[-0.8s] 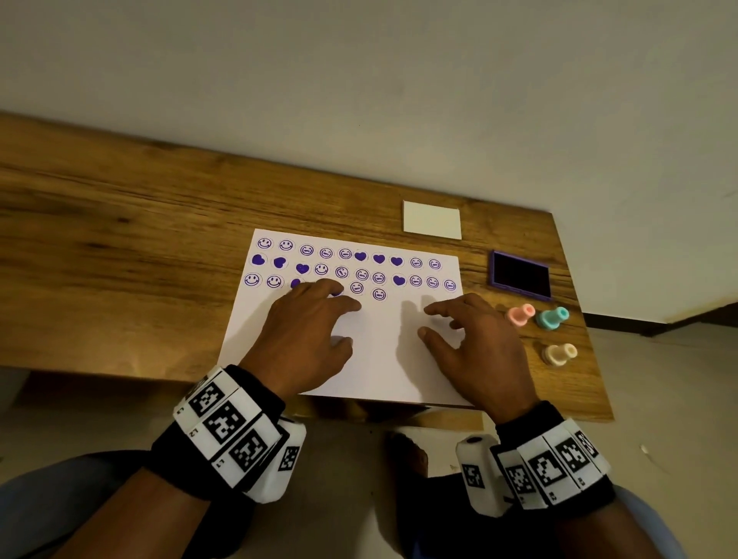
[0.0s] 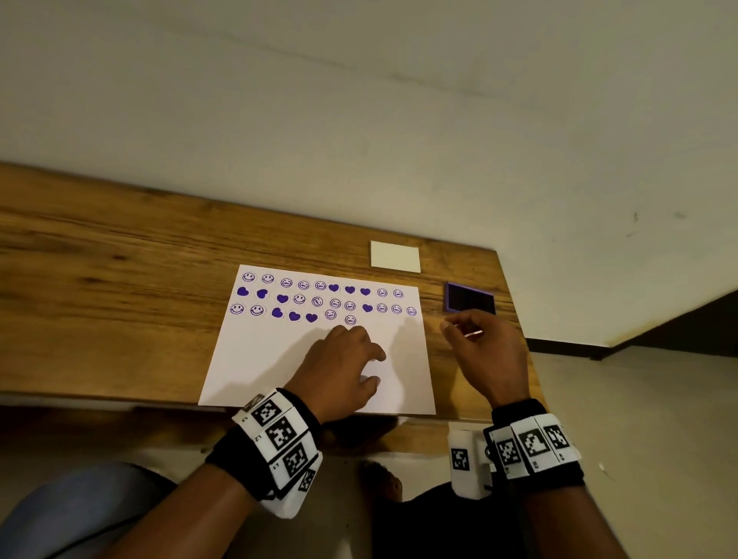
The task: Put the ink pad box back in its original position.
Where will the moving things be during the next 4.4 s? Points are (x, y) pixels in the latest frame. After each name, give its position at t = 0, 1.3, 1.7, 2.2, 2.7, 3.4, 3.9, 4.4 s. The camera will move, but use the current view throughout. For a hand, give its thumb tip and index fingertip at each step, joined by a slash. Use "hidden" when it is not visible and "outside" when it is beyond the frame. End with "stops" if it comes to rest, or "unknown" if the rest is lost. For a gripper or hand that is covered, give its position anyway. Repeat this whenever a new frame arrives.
white ink pad lid: (395, 257) (479, 294) (459, 306) (458, 304) (393, 290) (388, 332) (382, 334) (382, 332)
purple ink pad box: (469, 301) (469, 301) (469, 301) (455, 298) (383, 287) (375, 323) (367, 326) (367, 324)
left hand: (381, 377)/(386, 352) (372, 374)/(378, 342) (370, 372)/(375, 339) (370, 372)/(375, 339) (357, 299)/(366, 297) (354, 306)/(378, 312) stops
right hand: (446, 323)/(447, 321) (462, 291)/(493, 281) (439, 302)/(469, 294) (432, 300)/(469, 291) (369, 302)/(393, 271) (356, 346)/(396, 286) stops

